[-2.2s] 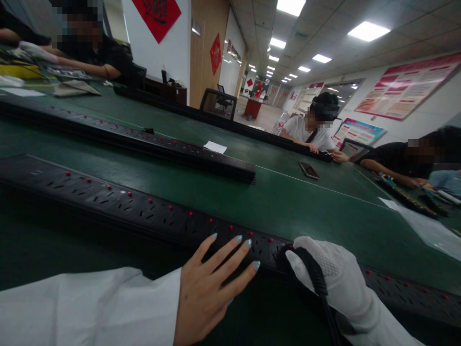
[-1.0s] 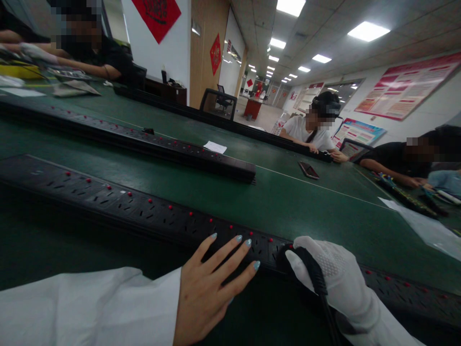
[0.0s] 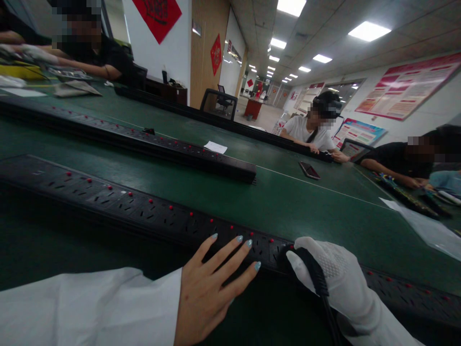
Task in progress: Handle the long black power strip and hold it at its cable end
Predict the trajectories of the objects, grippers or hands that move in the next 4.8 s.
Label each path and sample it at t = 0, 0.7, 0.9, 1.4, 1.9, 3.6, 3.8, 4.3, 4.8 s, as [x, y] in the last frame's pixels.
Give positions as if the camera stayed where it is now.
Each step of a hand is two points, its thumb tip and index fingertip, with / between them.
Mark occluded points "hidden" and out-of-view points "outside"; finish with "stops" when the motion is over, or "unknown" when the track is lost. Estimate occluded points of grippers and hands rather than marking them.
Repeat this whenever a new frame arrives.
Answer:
black power plug with cable: [302, 258] [302, 258] [302, 258] [302, 258] [302, 258] hidden [329, 245] [286, 252] [284, 251]

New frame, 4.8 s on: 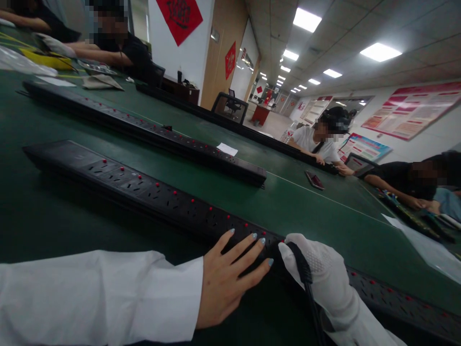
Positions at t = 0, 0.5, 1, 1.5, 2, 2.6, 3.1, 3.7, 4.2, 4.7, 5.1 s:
black power plug with cable: [295, 253] [293, 253] [293, 255] [301, 262] stops
left hand: [244, 291]/[272, 263] [246, 289]/[271, 265] [249, 287]/[273, 264] [253, 280]/[273, 266] [248, 287]/[274, 267] [245, 289]/[273, 266] stops
right hand: [283, 246]/[288, 249] [279, 250]/[287, 245] [281, 247]/[289, 250] [297, 260]/[306, 262] stops

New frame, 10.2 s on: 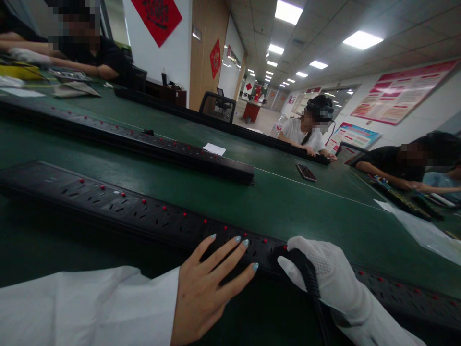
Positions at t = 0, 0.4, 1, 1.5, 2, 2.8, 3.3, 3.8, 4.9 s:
black power plug with cable: [292, 258] [292, 257] [317, 246] [297, 235] [278, 252] [282, 239] [282, 246] [273, 252] [272, 250]
right hand: [283, 259]/[293, 258] [284, 259]/[293, 258] [305, 244]/[305, 240] [279, 234]/[283, 231] [264, 250]/[274, 249] [266, 237]/[274, 246] [266, 241]/[278, 248] [262, 245]/[271, 242] [263, 246]/[270, 242]

